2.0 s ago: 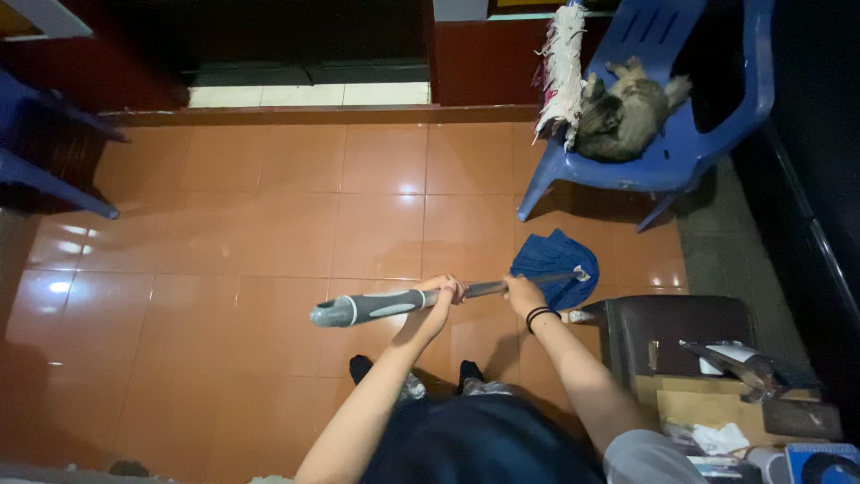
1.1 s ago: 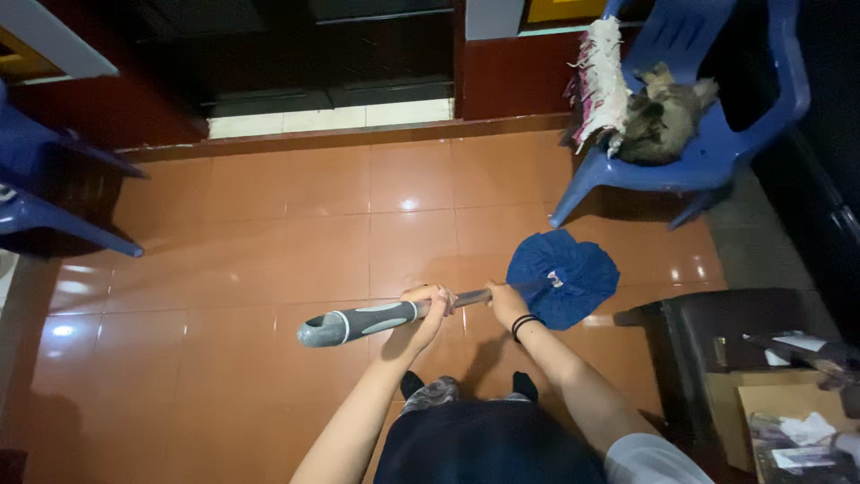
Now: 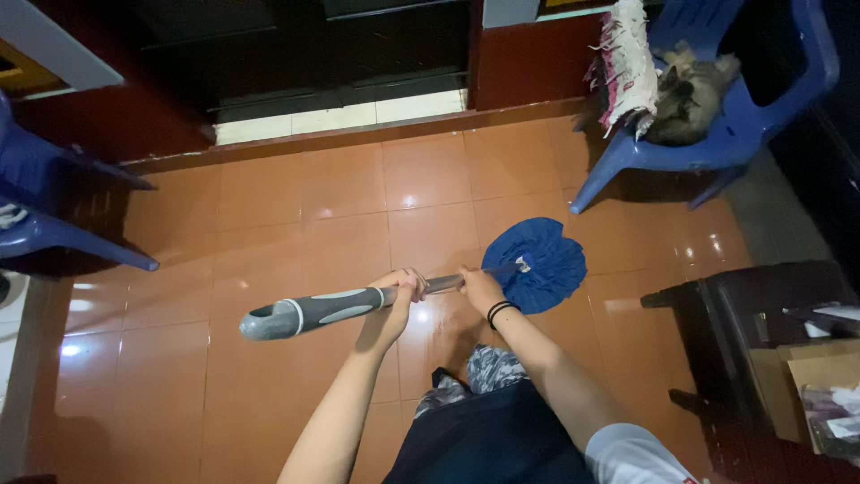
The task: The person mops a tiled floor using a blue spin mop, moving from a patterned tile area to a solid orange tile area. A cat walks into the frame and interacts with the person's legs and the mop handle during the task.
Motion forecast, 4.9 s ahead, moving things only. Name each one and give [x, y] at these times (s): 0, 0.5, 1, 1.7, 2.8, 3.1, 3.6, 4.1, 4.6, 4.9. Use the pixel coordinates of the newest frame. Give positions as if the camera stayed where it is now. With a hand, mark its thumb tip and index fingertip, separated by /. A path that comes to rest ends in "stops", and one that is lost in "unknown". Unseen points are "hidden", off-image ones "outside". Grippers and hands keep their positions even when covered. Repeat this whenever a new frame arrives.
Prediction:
blue spin mop with grey handle: [449, 282] [494, 270] [556, 251] [620, 256] [520, 239] [485, 232] [459, 233] [484, 238] [527, 225] [557, 224]
left hand: [412, 276]/[410, 299] [464, 262]/[461, 283] [540, 239]/[537, 257] [620, 257]/[611, 268] [496, 227]/[491, 233] [455, 215]/[443, 221] [417, 220]/[406, 223] [449, 236]/[436, 239] [495, 216]/[486, 215] [526, 217]/[516, 219]
right hand: [462, 284]/[463, 279] [504, 277]/[501, 271] [558, 263]/[558, 256] [614, 265]/[616, 253] [529, 258]/[533, 245] [501, 247]/[504, 239] [479, 252]/[482, 247] [495, 257]/[498, 250] [531, 244]/[538, 229] [561, 245]/[563, 230]

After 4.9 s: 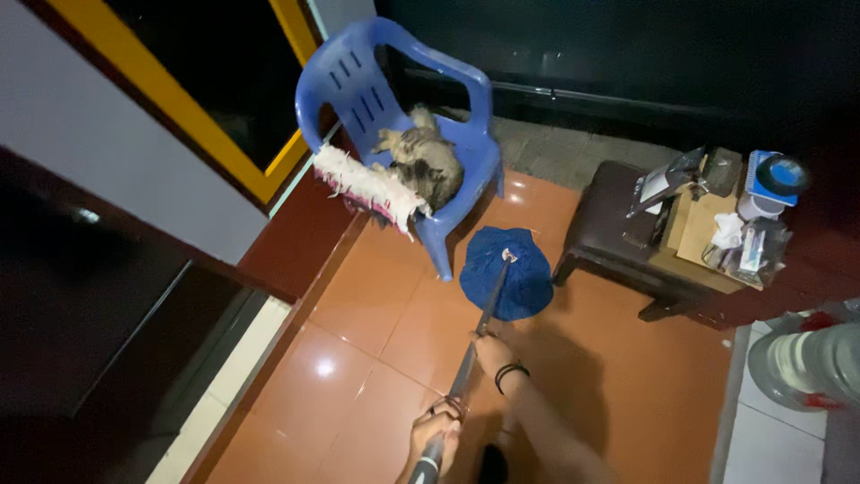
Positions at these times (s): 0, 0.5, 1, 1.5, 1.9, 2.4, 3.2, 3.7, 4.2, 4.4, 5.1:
blue spin mop with grey handle: [469, 359] [474, 350] [459, 374] [424, 424] [412, 470] [431, 467] [509, 406] [524, 408] [490, 438] [460, 449] outside
right hand: [483, 348]/[470, 335] [486, 332]/[474, 318] [465, 357]/[464, 364] [432, 416]/[436, 417] [426, 464]/[429, 455] [448, 451]/[447, 449] [529, 377]/[529, 376] [545, 381]/[545, 387] [514, 411]/[520, 418] [484, 431]/[484, 428] [438, 479]/[445, 466]

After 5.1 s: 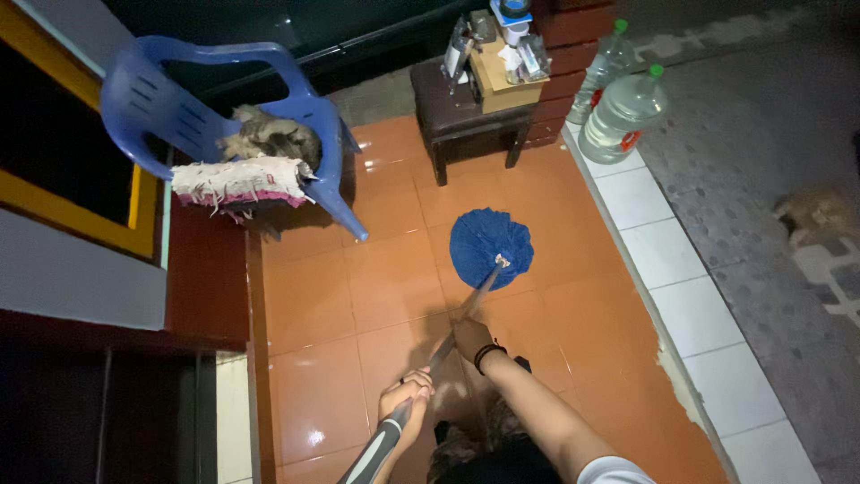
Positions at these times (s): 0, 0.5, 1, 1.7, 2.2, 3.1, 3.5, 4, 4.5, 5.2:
blue spin mop with grey handle: [443, 350] [460, 334] [505, 283] [542, 242] [521, 255] [447, 318] [401, 335] [410, 347] [459, 333] [511, 326]
left hand: [423, 375]/[423, 391] [445, 353]/[447, 365] [500, 286]/[502, 295] [542, 251]/[545, 257] [520, 261]/[523, 262] [445, 339]/[438, 356] [393, 347]/[391, 372] [398, 361]/[397, 381] [454, 343]/[456, 360] [523, 346]/[521, 364]
right hand: [458, 339]/[456, 328] [474, 320]/[469, 315] [509, 274]/[507, 275] [543, 234]/[542, 235] [522, 262]/[524, 261] [448, 310]/[441, 299] [405, 333]/[406, 332] [413, 341]/[410, 344] [459, 334]/[459, 322] [505, 324]/[504, 316]

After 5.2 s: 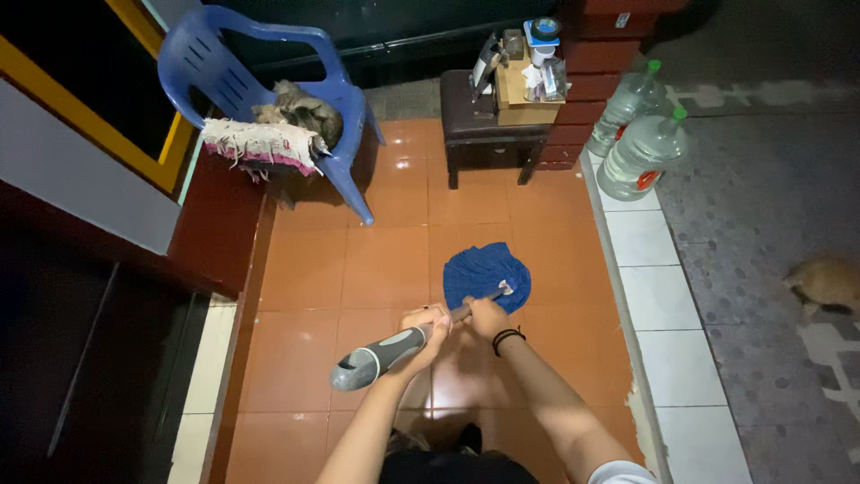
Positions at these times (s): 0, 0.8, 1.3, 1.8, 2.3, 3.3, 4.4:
blue spin mop with grey handle: [461, 312] [422, 334] [373, 339] [362, 326] [418, 288] [443, 320] [355, 295]
left hand: [447, 317]/[444, 334] [401, 360]/[389, 373] [355, 369]/[342, 382] [369, 364]/[346, 340] [409, 315]/[409, 287] [453, 327]/[469, 315] [364, 301]/[361, 297]
right hand: [467, 317]/[468, 311] [437, 325]/[433, 320] [385, 330]/[381, 326] [376, 325]/[371, 320] [412, 290]/[412, 286] [456, 325]/[469, 340] [363, 306]/[359, 306]

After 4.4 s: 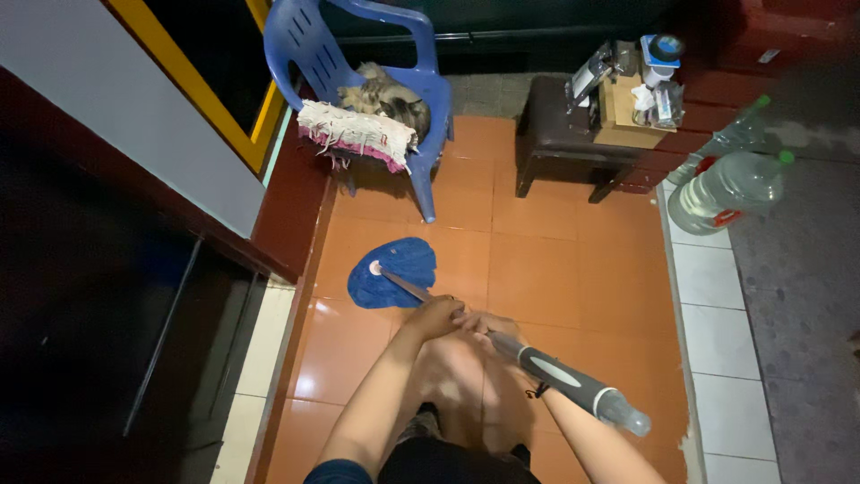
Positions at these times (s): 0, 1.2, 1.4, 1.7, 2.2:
blue spin mop with grey handle: [457, 317] [407, 294] [417, 303] [451, 322] [519, 356]
left hand: [462, 323]/[458, 317] [406, 298]/[408, 293] [423, 307]/[418, 302] [452, 322]/[451, 318] [513, 351]/[514, 347]
right hand: [472, 333]/[465, 331] [414, 309]/[412, 310] [426, 316]/[425, 317] [463, 330]/[467, 338] [539, 363]/[542, 378]

